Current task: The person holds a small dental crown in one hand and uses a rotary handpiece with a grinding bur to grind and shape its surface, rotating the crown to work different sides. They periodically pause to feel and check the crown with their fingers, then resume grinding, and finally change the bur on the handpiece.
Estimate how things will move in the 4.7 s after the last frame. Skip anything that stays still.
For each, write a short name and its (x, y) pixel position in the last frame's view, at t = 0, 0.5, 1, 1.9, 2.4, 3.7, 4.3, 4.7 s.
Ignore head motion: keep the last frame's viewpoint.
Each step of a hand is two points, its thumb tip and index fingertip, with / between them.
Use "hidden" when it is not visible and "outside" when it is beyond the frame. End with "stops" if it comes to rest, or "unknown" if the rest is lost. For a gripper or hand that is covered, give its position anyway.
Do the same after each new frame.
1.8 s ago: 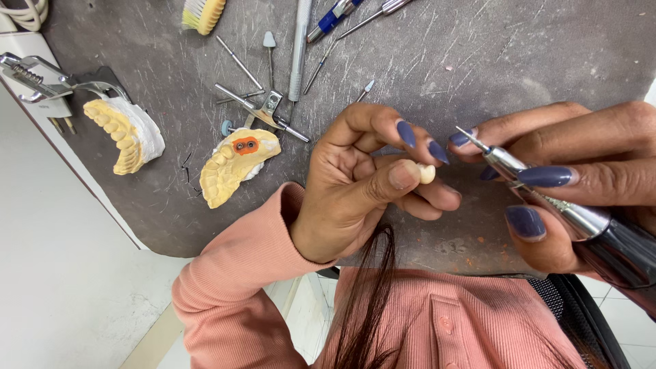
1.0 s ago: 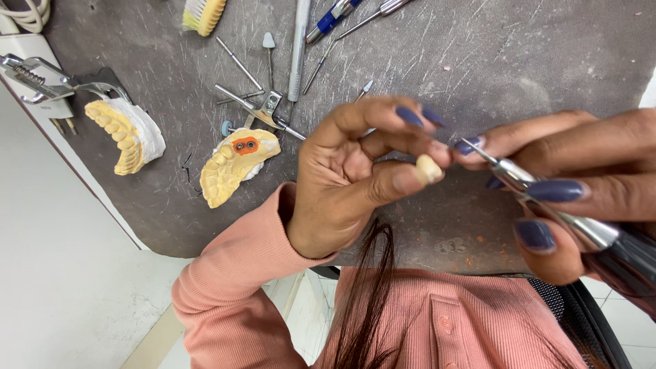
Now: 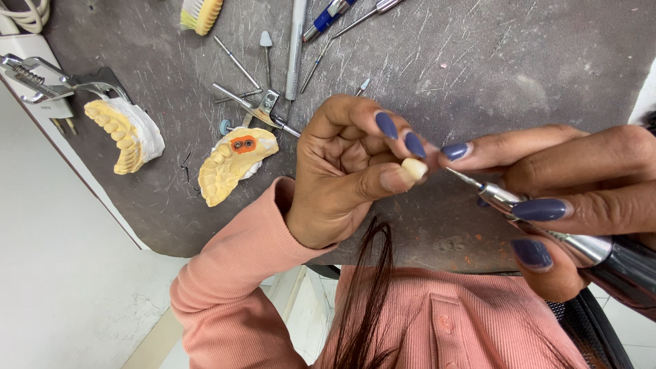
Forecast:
small ivory dental crown: (414, 169) (413, 171) (414, 172) (420, 183) stops
black and silver rotary handpiece: (599, 251) (599, 250) (589, 251) (563, 259) (558, 253) (573, 257) (552, 257) (554, 252)
left hand: (399, 176)/(380, 132) (391, 176)/(377, 128) (396, 179)/(379, 133) (413, 191)/(387, 141) (412, 186)/(382, 145) (404, 189)/(377, 150) stops
right hand: (506, 265)/(513, 217) (506, 257)/(512, 214) (498, 244)/(504, 205) (491, 261)/(466, 233) (494, 262)/(473, 227) (480, 258)/(492, 214) (498, 227)/(489, 238) (485, 255)/(473, 222)

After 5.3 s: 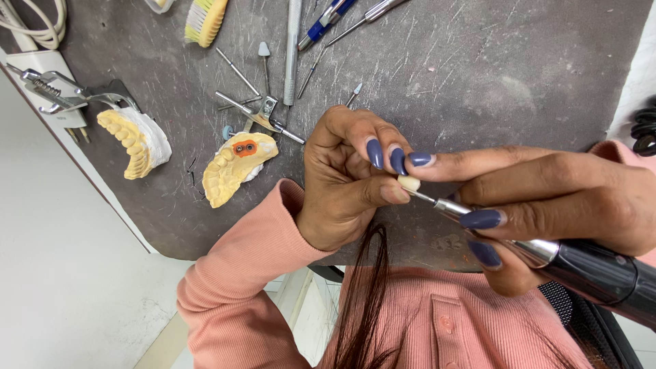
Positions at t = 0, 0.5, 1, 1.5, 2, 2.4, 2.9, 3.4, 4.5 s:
small ivory dental crown: (409, 183) (409, 182) (412, 176) (415, 210) (419, 223) (407, 193) (395, 181) (394, 172) (402, 162)
black and silver rotary handpiece: (548, 254) (587, 209) (588, 182) (595, 257) (610, 229) (616, 182) (613, 157) (607, 140) (600, 138)
left hand: (401, 188)/(369, 159) (393, 184)/(375, 146) (393, 181)/(378, 158) (398, 213)/(357, 167) (417, 230)/(369, 219) (395, 204)/(371, 172) (383, 184)/(358, 164) (377, 180)/(362, 150) (384, 168)/(375, 126)
right hand: (501, 254)/(474, 220) (500, 198)/(519, 154) (514, 170)/(514, 125) (514, 253)/(520, 216) (536, 259)/(519, 199) (541, 200)/(533, 157) (548, 161)/(536, 111) (546, 145)/(532, 94) (532, 130)/(529, 90)

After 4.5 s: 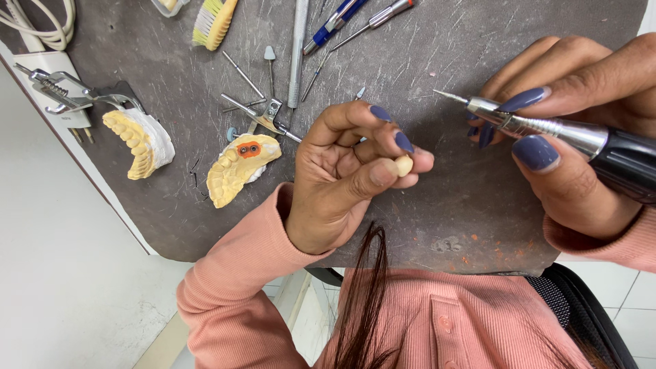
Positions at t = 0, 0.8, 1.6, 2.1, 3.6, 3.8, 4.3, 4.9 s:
small ivory dental crown: (403, 165) (406, 164) (415, 175) (416, 183) (416, 195) (416, 195) (417, 193) (413, 189)
black and silver rotary handpiece: (597, 142) (575, 214) (566, 235) (552, 240) (545, 248) (547, 250) (547, 248) (539, 258)
left hand: (385, 171)/(377, 129) (398, 176)/(374, 145) (406, 184)/(379, 147) (410, 193)/(360, 87) (411, 202)/(364, 134) (412, 202)/(365, 134) (411, 201)/(366, 131) (409, 196)/(374, 143)
right hand: (531, 135)/(528, 96) (503, 218)/(496, 192) (493, 239)/(481, 217) (493, 253)/(470, 217) (480, 257)/(475, 211) (493, 258)/(488, 213) (490, 248)/(468, 224) (467, 267)/(473, 222)

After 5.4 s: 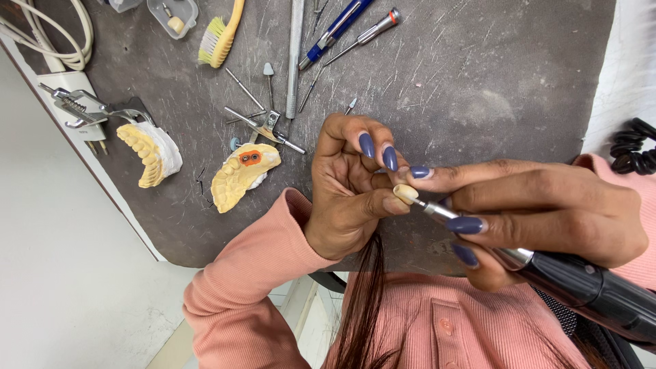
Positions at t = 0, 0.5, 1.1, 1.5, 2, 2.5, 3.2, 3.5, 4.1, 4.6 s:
black and silver rotary handpiece: (526, 259) (534, 249) (535, 255) (542, 244) (542, 253) (537, 252) (535, 247) (548, 243) (561, 238) (556, 239)
left hand: (402, 200)/(365, 150) (402, 200)/(367, 153) (404, 200)/(365, 152) (405, 202)/(362, 151) (403, 202)/(359, 151) (401, 201)/(358, 152) (401, 199)/(359, 152) (399, 200)/(359, 155) (389, 192)/(368, 155) (401, 195)/(365, 160)
right hand: (476, 250)/(473, 210) (486, 271)/(458, 229) (488, 243)/(456, 231) (473, 251)/(461, 226) (493, 265)/(462, 234) (490, 267)/(460, 232) (481, 256)/(466, 214) (488, 252)/(470, 213) (482, 233)/(458, 210) (483, 238)/(467, 203)

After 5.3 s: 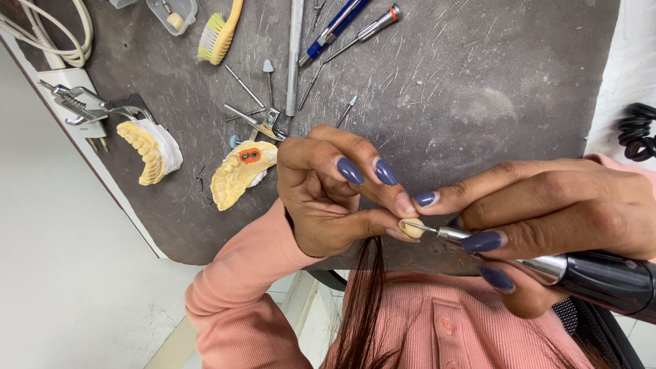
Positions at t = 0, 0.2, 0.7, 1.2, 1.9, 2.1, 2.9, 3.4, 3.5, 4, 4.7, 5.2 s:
small ivory dental crown: (412, 228) (412, 226) (408, 182) (389, 130) (385, 145) (406, 158) (422, 181) (435, 195) (436, 194) (438, 197) (437, 226) (438, 216)
black and silver rotary handpiece: (559, 270) (555, 273) (587, 189) (608, 77) (620, 71) (654, 74) (609, 105) (616, 102) (613, 103) (609, 103) (607, 102) (600, 101)
left hand: (391, 216)/(346, 164) (391, 215)/(345, 169) (396, 191)/(372, 130) (382, 141)/(358, 122) (362, 138)/(376, 125) (379, 147)/(399, 149) (393, 173)/(417, 171) (408, 192)/(421, 187) (409, 192)/(422, 187) (419, 210)/(419, 193) (431, 238)/(418, 197) (423, 230)/(422, 209)
right hand: (493, 269)/(489, 236) (490, 278)/(481, 238) (507, 191)/(527, 151) (550, 71)/(573, 91) (580, 54)/(587, 68) (606, 61)/(599, 53) (522, 115)/(550, 88) (533, 109)/(556, 84) (530, 110)/(560, 80) (525, 110)/(556, 78) (527, 110)/(558, 80) (519, 111)/(549, 81)

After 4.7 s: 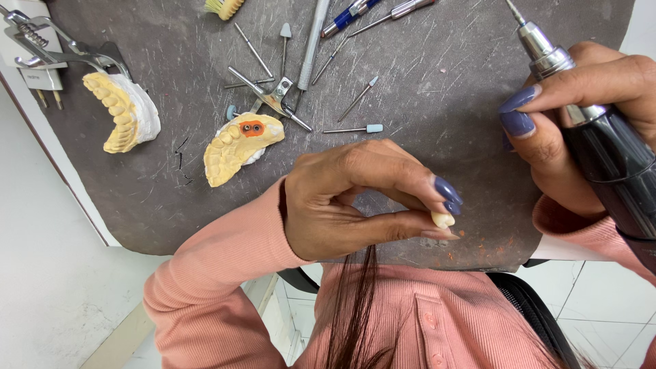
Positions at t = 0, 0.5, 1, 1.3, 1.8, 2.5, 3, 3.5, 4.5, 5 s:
small ivory dental crown: (443, 218) (441, 210) (441, 189) (431, 189) (434, 190) (429, 186) (426, 177) (429, 171) (427, 149) (423, 149)
black and silver rotary handpiece: (584, 119) (580, 117) (577, 117) (576, 118) (574, 119) (572, 119) (569, 120) (565, 118) (558, 133) (524, 153)
left hand: (432, 232)/(430, 187) (423, 224)/(428, 202) (413, 204)/(426, 186) (406, 192)/(417, 184) (411, 208)/(420, 187) (405, 183)/(418, 177) (407, 186)/(416, 172) (411, 184)/(417, 169) (412, 160)/(426, 134) (402, 151)/(412, 140)
right hand: (514, 120)/(544, 95) (508, 120)/(538, 95) (510, 122)/(535, 92) (509, 123)/(533, 93) (506, 123)/(532, 95) (505, 124)/(526, 97) (500, 126)/(521, 97) (503, 124)/(522, 96) (492, 151)/(506, 121) (450, 172)/(472, 132)

